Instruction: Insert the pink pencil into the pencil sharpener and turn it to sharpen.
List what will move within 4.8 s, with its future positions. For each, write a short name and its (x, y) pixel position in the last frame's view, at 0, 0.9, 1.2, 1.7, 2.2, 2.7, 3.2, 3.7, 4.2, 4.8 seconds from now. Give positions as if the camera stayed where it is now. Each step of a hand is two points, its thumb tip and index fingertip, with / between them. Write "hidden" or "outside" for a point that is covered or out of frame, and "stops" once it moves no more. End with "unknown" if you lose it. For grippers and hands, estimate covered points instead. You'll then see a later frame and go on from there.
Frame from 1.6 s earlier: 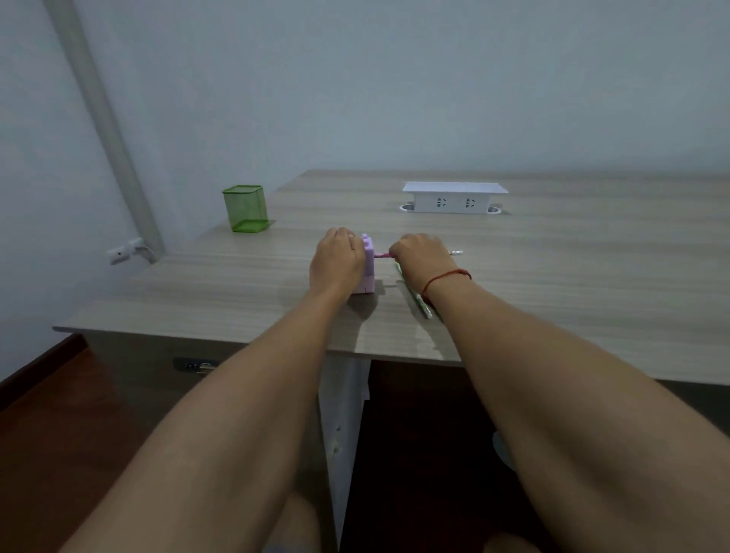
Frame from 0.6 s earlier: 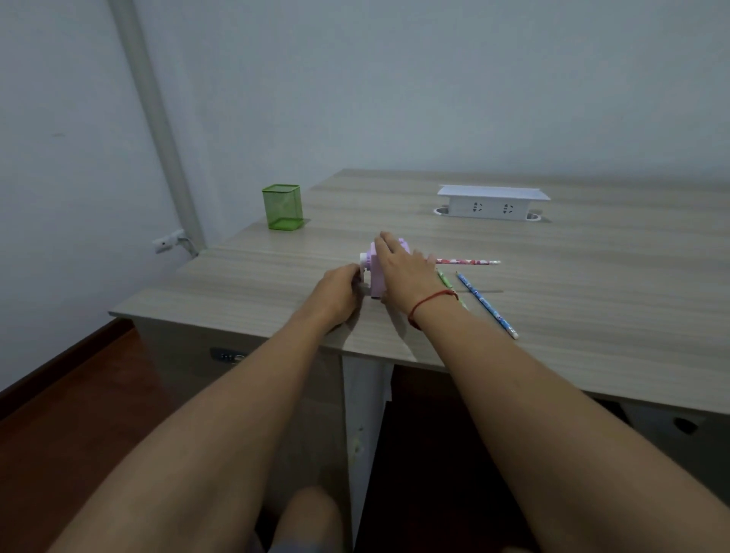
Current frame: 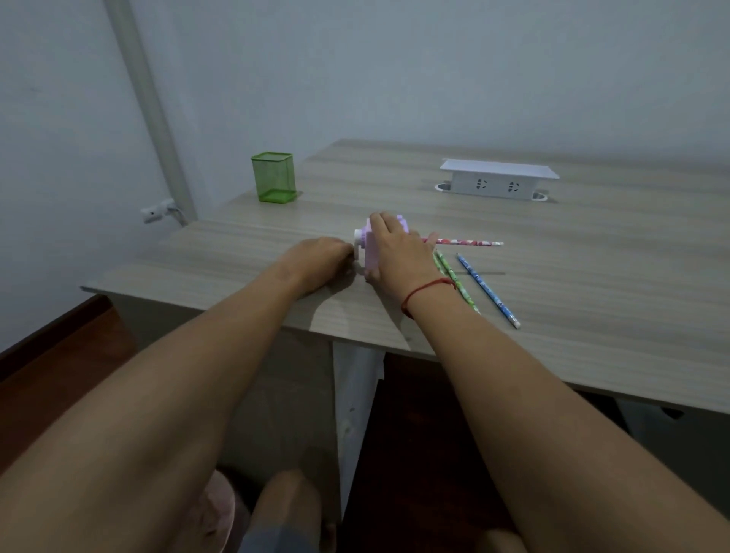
left hand: (348, 265)/(347, 265) (342, 250)/(342, 253) (345, 271)/(346, 282) (347, 200)/(348, 201) (337, 244)/(344, 242) (348, 257)/(349, 264) (340, 204)/(346, 201) (344, 208)/(344, 207) (346, 253)/(345, 254) (343, 229)/(345, 228)

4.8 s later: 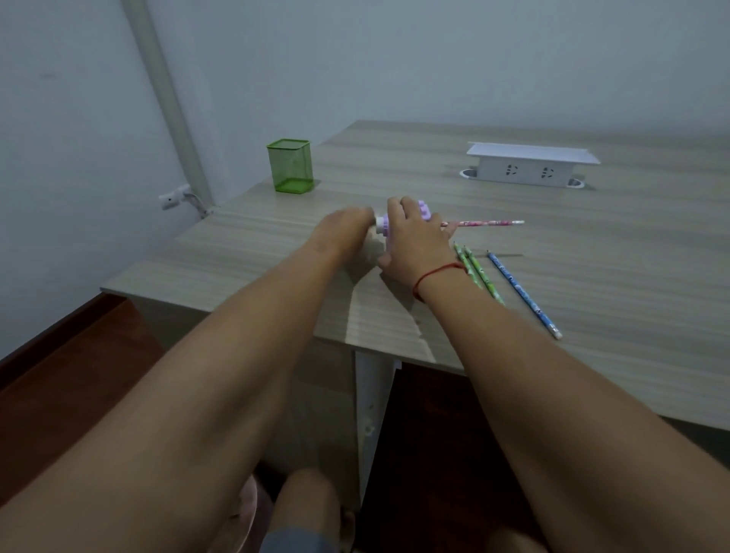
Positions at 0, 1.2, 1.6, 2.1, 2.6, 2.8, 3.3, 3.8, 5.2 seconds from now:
left hand: (364, 226)/(366, 223) (369, 255)/(367, 255) (357, 213)/(363, 209) (364, 207)/(367, 207) (367, 259)/(369, 264) (367, 249)/(363, 250) (359, 219)/(362, 217) (374, 208)/(367, 206) (365, 185)/(361, 186)

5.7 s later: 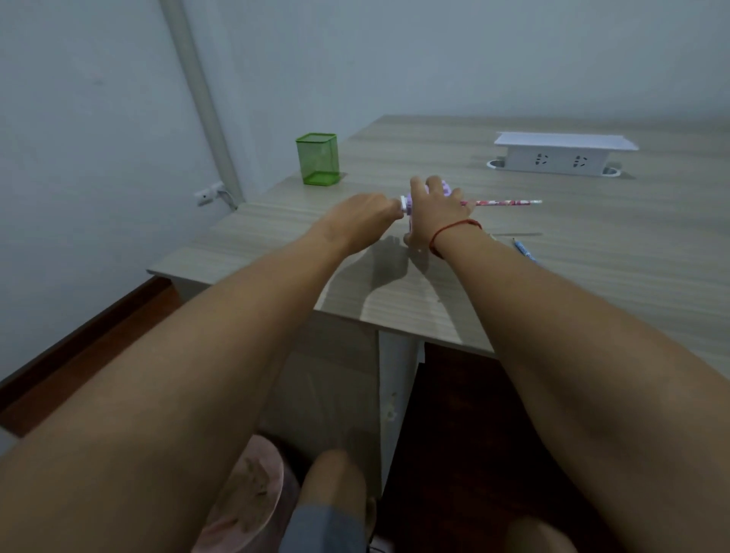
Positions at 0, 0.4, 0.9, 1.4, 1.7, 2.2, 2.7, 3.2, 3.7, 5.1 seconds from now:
pink patterned pencil: (498, 203) (498, 203) (498, 203) (498, 203) (498, 203) (498, 203) (498, 203) (499, 188) (496, 195) (550, 200)
left hand: (389, 211)/(392, 210) (389, 234)/(394, 235) (392, 213)/(398, 206) (383, 188)/(385, 189) (392, 171)/(388, 171) (391, 205)/(395, 202) (395, 224)/(387, 224) (391, 217)/(393, 207) (426, 182)/(431, 192) (425, 184)/(429, 189)
right hand: (408, 238)/(416, 190) (403, 232)/(414, 195) (407, 234)/(415, 192) (408, 237)/(416, 189) (410, 233)/(419, 186) (409, 233)/(415, 189) (412, 229)/(417, 188) (466, 190)/(456, 188) (462, 188)/(459, 189) (531, 190)/(525, 188)

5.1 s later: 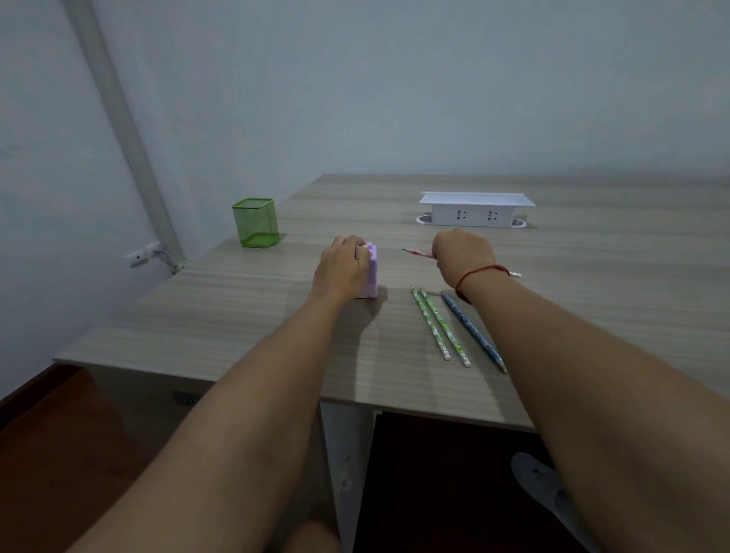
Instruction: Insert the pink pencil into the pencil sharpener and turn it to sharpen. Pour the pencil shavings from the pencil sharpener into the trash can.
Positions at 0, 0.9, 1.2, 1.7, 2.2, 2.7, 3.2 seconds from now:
pink pencil sharpener: (362, 271) (369, 282) (369, 282) (308, 287) (310, 283) (308, 284) (297, 298)
pink patterned pencil: (460, 262) (510, 329) (508, 331) (507, 334) (507, 334) (507, 334) hidden
translucent pink shavings drawer: hidden hidden hidden hidden (319, 302) (348, 296) (298, 232)
left hand: (356, 247)/(362, 250) (365, 254)/(371, 256) (385, 261)/(374, 258) (308, 252)/(315, 271) (303, 262)/(302, 265) (295, 259)/(297, 261) (268, 231)/(278, 235)
right hand: (448, 250)/(444, 247) (502, 303)/(501, 297) (471, 283)/(473, 279) (331, 313)/(352, 287) (303, 312)/(318, 298) (346, 307)/(363, 293) (293, 246)/(316, 234)

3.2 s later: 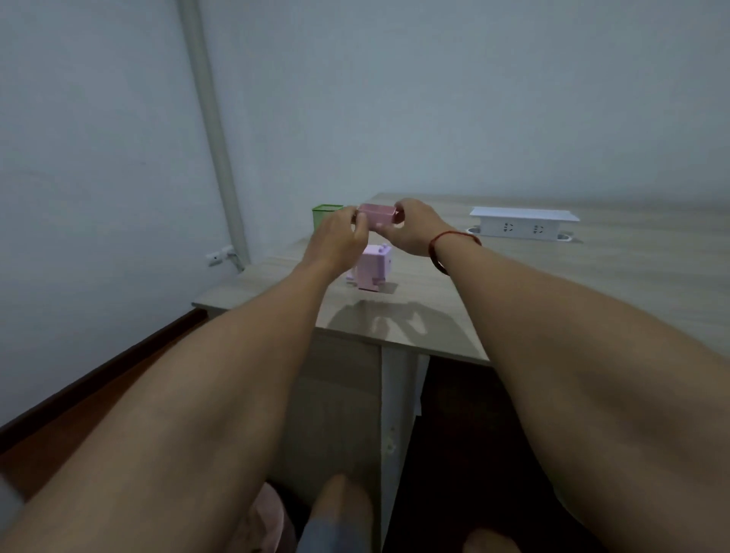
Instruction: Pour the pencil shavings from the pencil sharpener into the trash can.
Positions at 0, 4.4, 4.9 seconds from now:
translucent pink shavings drawer: (378, 217) hidden (214, 515)

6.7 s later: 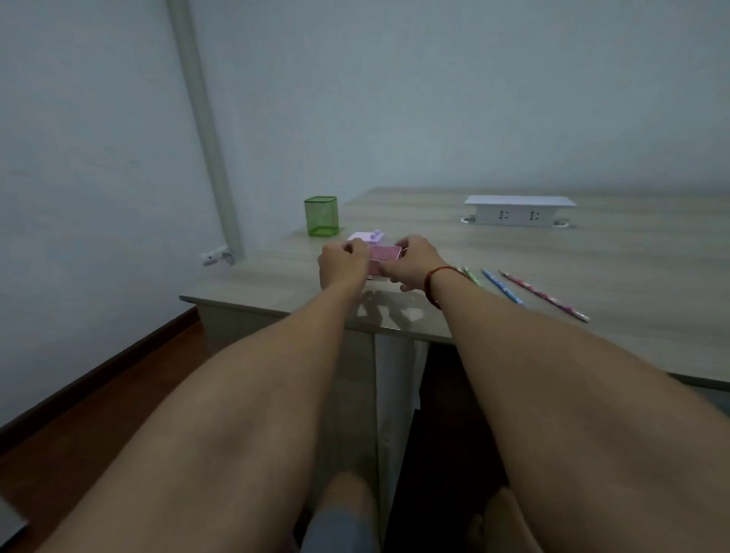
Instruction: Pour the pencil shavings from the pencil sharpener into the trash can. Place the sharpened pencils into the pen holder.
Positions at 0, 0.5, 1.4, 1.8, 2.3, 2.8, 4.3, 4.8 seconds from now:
pink pencil sharpener: (365, 247) (370, 254) (366, 253) (366, 253) (334, 253) (317, 255) stops
translucent pink shavings drawer: (384, 259) (391, 270) (382, 267) (377, 271) (347, 272) hidden hidden hidden
green patterned pencil: (463, 275) (463, 275) (463, 275) (463, 275) (463, 275) (463, 275) (427, 235) (326, 132)
green patterned pencil: (474, 279) (474, 279) (474, 279) (474, 279) (474, 279) (474, 279) (486, 233) (361, 144)
left hand: (353, 244)/(364, 254) (385, 233)/(374, 236) (381, 240)/(352, 233) (382, 241)/(354, 235) (349, 241)/(321, 237) (321, 225)/(294, 223) (420, 248)/(414, 243) (331, 145)/(329, 154)
right hand: (371, 264)/(388, 254) (377, 273)/(402, 260) (371, 271)/(385, 263) (363, 275)/(375, 264) (335, 272)/(348, 263) (356, 267)/(376, 245) (484, 244)/(486, 245) (360, 151)/(362, 161)

